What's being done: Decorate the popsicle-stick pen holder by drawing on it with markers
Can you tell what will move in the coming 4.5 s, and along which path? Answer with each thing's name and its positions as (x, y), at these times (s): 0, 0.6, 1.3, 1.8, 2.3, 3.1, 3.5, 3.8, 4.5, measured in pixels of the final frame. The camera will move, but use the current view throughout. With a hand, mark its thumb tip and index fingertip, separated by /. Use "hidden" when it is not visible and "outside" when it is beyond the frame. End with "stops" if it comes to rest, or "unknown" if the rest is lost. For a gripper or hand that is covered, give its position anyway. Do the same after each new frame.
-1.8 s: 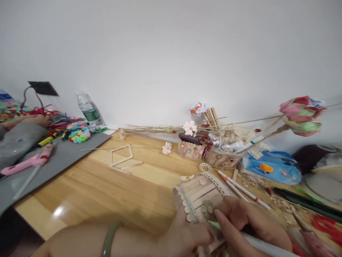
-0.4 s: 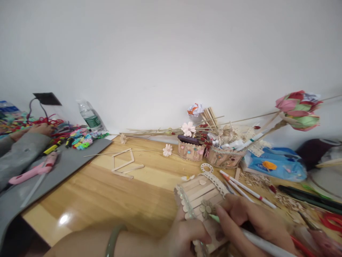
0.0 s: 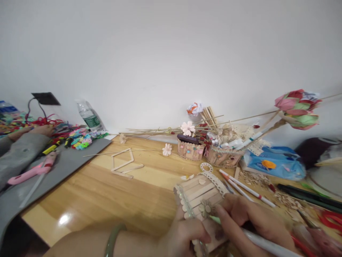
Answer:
white marker with light green tip: hidden hidden (265, 244) (264, 243) (267, 243) (277, 244) (277, 246) (279, 247) (280, 246)
left hand: (210, 239)/(219, 207) (210, 240)/(214, 213) (207, 238)/(212, 212) (208, 237)/(212, 211) (209, 236)/(219, 205) (206, 234)/(206, 231) (210, 234)/(213, 225) (209, 234)/(218, 211) (209, 235)/(213, 228)

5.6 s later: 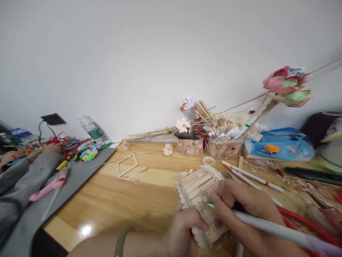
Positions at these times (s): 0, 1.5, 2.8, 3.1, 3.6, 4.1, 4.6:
left hand: (206, 225)/(210, 215) (204, 226)/(207, 217) (203, 226)/(209, 213) (203, 226)/(209, 217) (204, 226)/(211, 214) (202, 225)/(208, 210) (203, 226)/(204, 221)

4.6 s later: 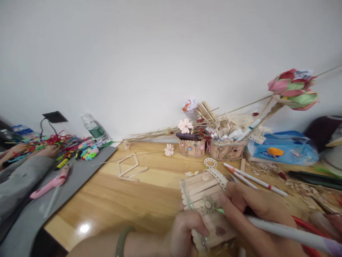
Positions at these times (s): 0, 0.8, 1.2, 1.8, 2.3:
popsicle-stick pen holder: (208, 206) (209, 207) (208, 207) (208, 207) (202, 185)
white marker with light green tip: (279, 229) (284, 230) (282, 231) (283, 230) (310, 201)
left hand: (205, 229)/(207, 224) (207, 229)/(217, 213) (206, 228)/(217, 211) (206, 229)/(217, 207) (201, 212)/(207, 194)
right hand: (218, 196)/(240, 223) (219, 191)/(242, 222) (221, 192)/(243, 223) (222, 192)/(242, 222) (248, 170)/(270, 201)

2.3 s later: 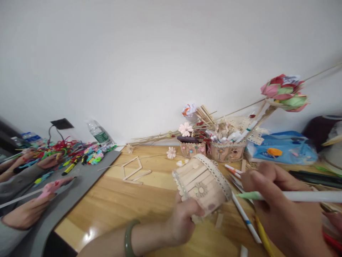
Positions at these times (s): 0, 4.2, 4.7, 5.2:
popsicle-stick pen holder: (203, 186) (183, 184) stops
white marker with light green tip: (297, 196) (240, 203) (245, 202) (243, 205)
left hand: (202, 212)/(208, 194) (212, 207)/(201, 175) (224, 212)/(223, 182) (218, 211)/(216, 177)
right hand: (242, 171)/(264, 199) (196, 179)/(218, 199) (199, 175)/(223, 196) (198, 182)/(222, 202)

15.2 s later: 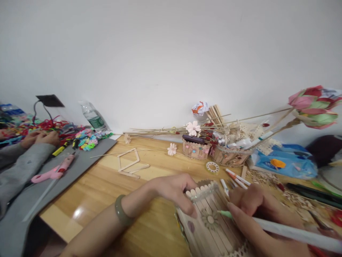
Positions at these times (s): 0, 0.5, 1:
white marker with light green tip: (281, 229) (285, 243) (281, 240)
left hand: (195, 228)/(196, 215) (195, 241)/(191, 217) (195, 238)/(190, 215)
right hand: (227, 198)/(248, 221) (224, 202)/(246, 233) (225, 206)/(245, 235)

